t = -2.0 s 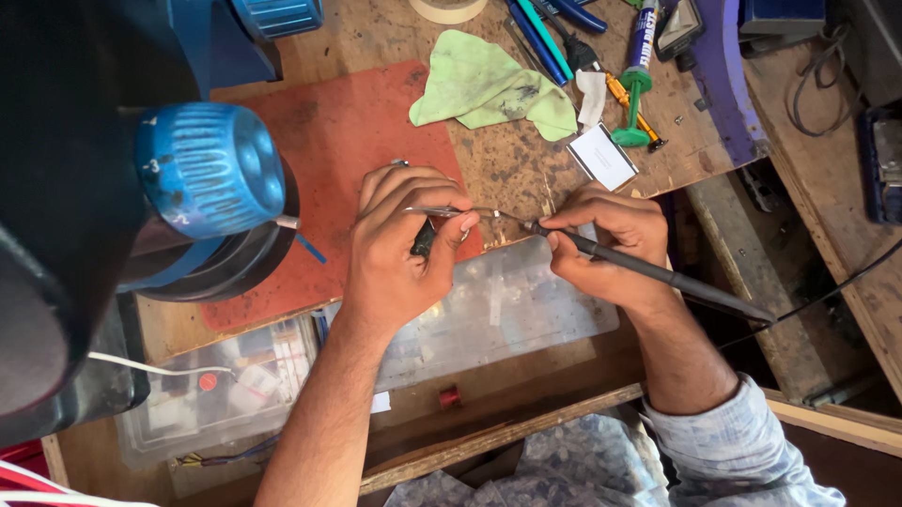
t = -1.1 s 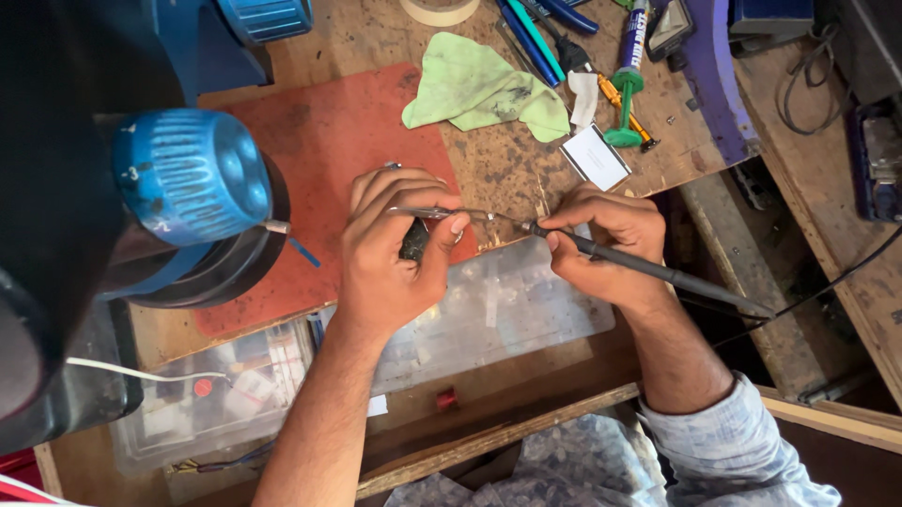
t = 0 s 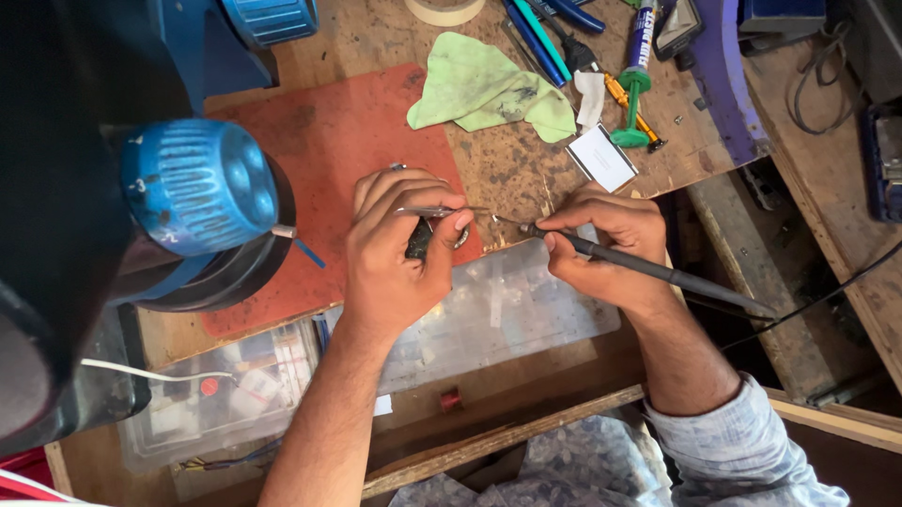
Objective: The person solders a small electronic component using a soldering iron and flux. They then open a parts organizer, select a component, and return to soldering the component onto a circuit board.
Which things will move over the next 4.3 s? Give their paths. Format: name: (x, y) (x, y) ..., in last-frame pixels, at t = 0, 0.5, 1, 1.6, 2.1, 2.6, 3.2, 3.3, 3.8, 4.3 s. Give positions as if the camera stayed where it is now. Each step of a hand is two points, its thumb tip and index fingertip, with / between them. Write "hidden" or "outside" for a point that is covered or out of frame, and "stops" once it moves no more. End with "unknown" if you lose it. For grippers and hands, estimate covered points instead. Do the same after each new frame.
black soldering iron: (634, 263) (631, 262) (631, 262) (632, 262) (634, 264) (700, 142) (677, 155) (662, 194) (661, 147) (675, 121)
flux paste syringe with green plunger: (637, 65) (637, 65) (637, 65) (637, 65) (637, 65) (637, 65) (637, 65) (637, 65) (637, 65) (656, 27)
right hand: (549, 238)/(548, 222) (550, 240)/(546, 223) (549, 239)/(546, 225) (551, 234)/(548, 220) (557, 239)/(552, 227) (639, 98)/(674, 70) (638, 114)/(650, 96) (612, 172)/(629, 140) (592, 136)/(635, 85) (655, 79)/(653, 51)

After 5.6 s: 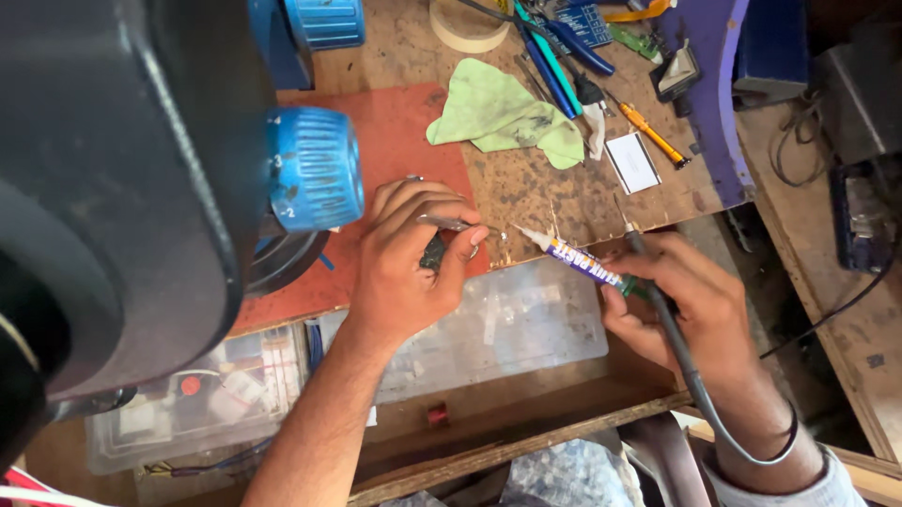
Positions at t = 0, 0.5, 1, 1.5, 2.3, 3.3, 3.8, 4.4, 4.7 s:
black soldering iron: (665, 313) (656, 313) (656, 314) (655, 314) (655, 313) (704, 276) (686, 192) (827, 298) (838, 301)
flux paste syringe with green plunger: (589, 266) (579, 273) (579, 273) (581, 272) (583, 272) (630, 221) (639, 98) (626, 113) (626, 113)
right hand: (605, 293)/(616, 261) (604, 299)/(613, 270) (602, 297)/(613, 270) (601, 297)/(610, 268) (602, 297)/(608, 267) (651, 253)/(666, 228) (650, 149)/(654, 141) (811, 216)/(812, 216) (806, 233)/(794, 236)

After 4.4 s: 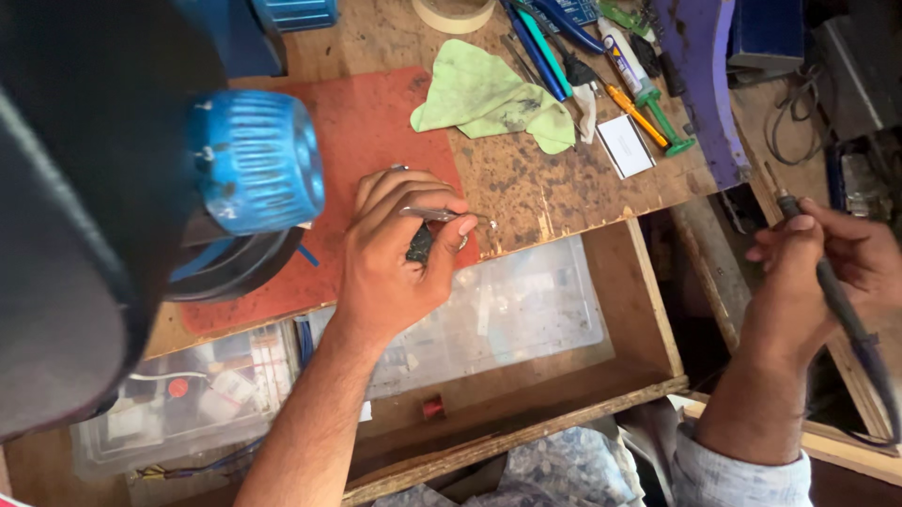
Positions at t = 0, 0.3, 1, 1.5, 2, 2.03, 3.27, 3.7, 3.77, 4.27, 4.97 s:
black soldering iron: (829, 282) (839, 285) (838, 285) (781, 298) (616, 292) (615, 291) (611, 270) stops
right hand: (816, 197)/(816, 197) (809, 214)/(797, 218) (796, 223)/(784, 230) (734, 223)/(728, 226) (542, 252)/(546, 237) (540, 252)/(544, 236) (539, 250)/(534, 234) stops

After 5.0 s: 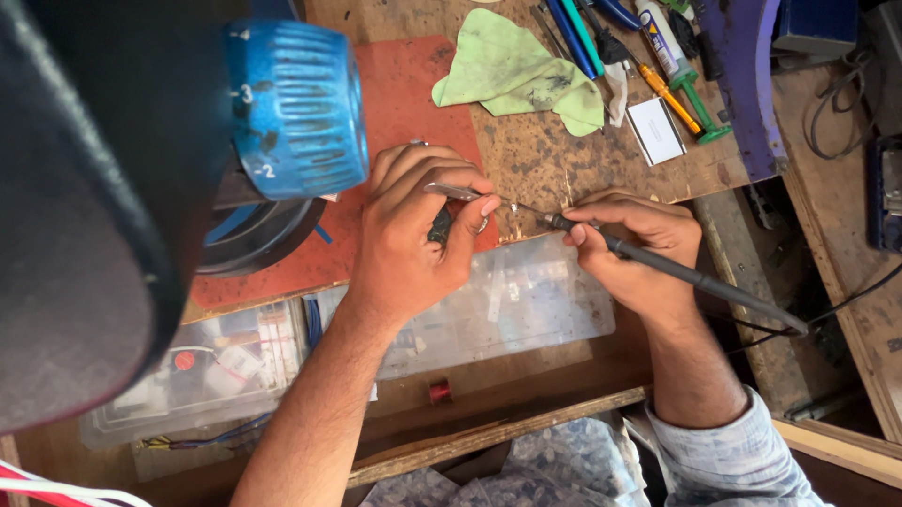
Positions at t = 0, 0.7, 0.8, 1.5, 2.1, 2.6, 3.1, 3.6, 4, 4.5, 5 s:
black soldering iron: (654, 261) (651, 262) (649, 262) (645, 266) (606, 258) (601, 245) (626, 242) (631, 240) (692, 191) (674, 215) (580, 256)
metal tweezers: (464, 194) (465, 195) (465, 195) (466, 193) (453, 176) (444, 166) stops
left hand: (493, 198)/(479, 193) (493, 198)/(480, 194) (493, 197)/(480, 194) (493, 196)/(478, 192) (483, 172)/(467, 165) (469, 161)/(452, 159) (468, 161)/(451, 161) (472, 163)/(454, 157) stops
right hand: (574, 229)/(572, 213) (574, 226)/(572, 208) (574, 226)/(572, 208) (568, 233)/(567, 214) (548, 218)/(557, 196) (535, 204)/(545, 185) (578, 190)/(566, 172) (566, 195)/(576, 176) (649, 173)/(651, 148) (608, 183)/(629, 159) (546, 202)/(551, 187)

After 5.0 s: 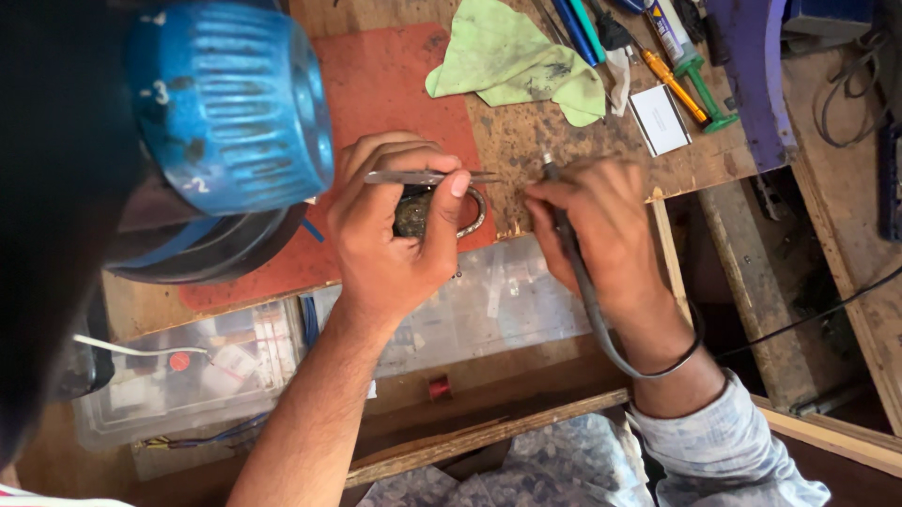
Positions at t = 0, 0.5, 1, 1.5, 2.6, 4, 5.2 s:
black soldering iron: (575, 258) (593, 256) (587, 263) (586, 260) (579, 255) (608, 250) (608, 258)
metal tweezers: (430, 177) (444, 193) (434, 188) (424, 186) (433, 192) (446, 197) (453, 193)
tiny silver electronic component: (519, 204) (519, 204) (519, 204) (519, 204) (519, 204) (519, 204) (525, 173)
left hand: (462, 170)/(445, 165) (477, 192)/(457, 185) (465, 184)/(447, 178) (457, 179)/(439, 172) (466, 189)/(446, 181) (477, 196)/(462, 188) (489, 194)/(470, 179)
right hand: (540, 202)/(545, 187) (539, 216)/(541, 196) (530, 225)/(528, 198) (527, 223)/(533, 198) (524, 223)/(527, 200) (567, 201)/(558, 184) (562, 232)/(549, 210)

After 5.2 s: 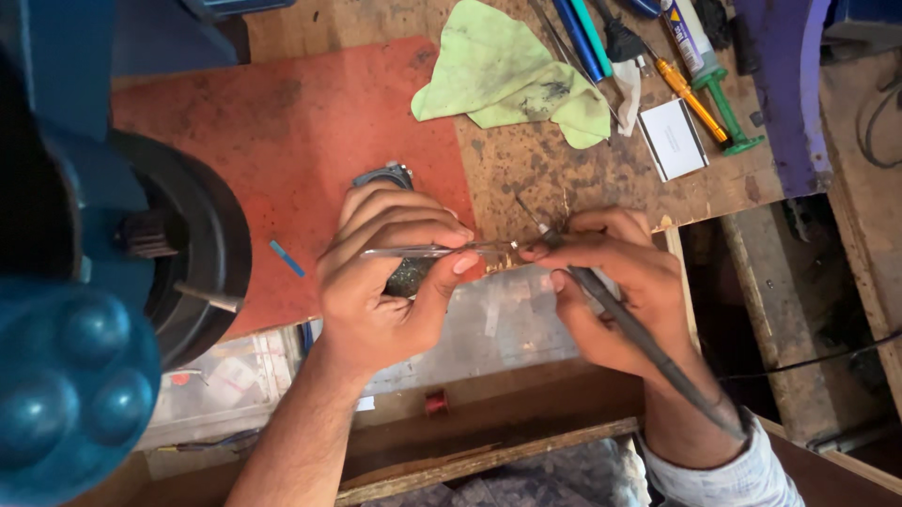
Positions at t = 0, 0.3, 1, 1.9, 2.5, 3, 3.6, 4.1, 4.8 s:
black soldering iron: (616, 310) (663, 299) (674, 298) (669, 303) (667, 303) (666, 304) (666, 310) (665, 311) (676, 315)
left hand: (476, 249)/(454, 237) (478, 252)/(457, 242) (472, 254)/(452, 250) stops
right hand: (565, 272)/(551, 250) (596, 258)/(591, 233) (587, 260)/(588, 260) (580, 267)/(579, 261) (579, 265)/(580, 263) (578, 268)/(579, 263) (577, 272)/(578, 267) (578, 275)/(577, 269) (582, 269)/(586, 263)

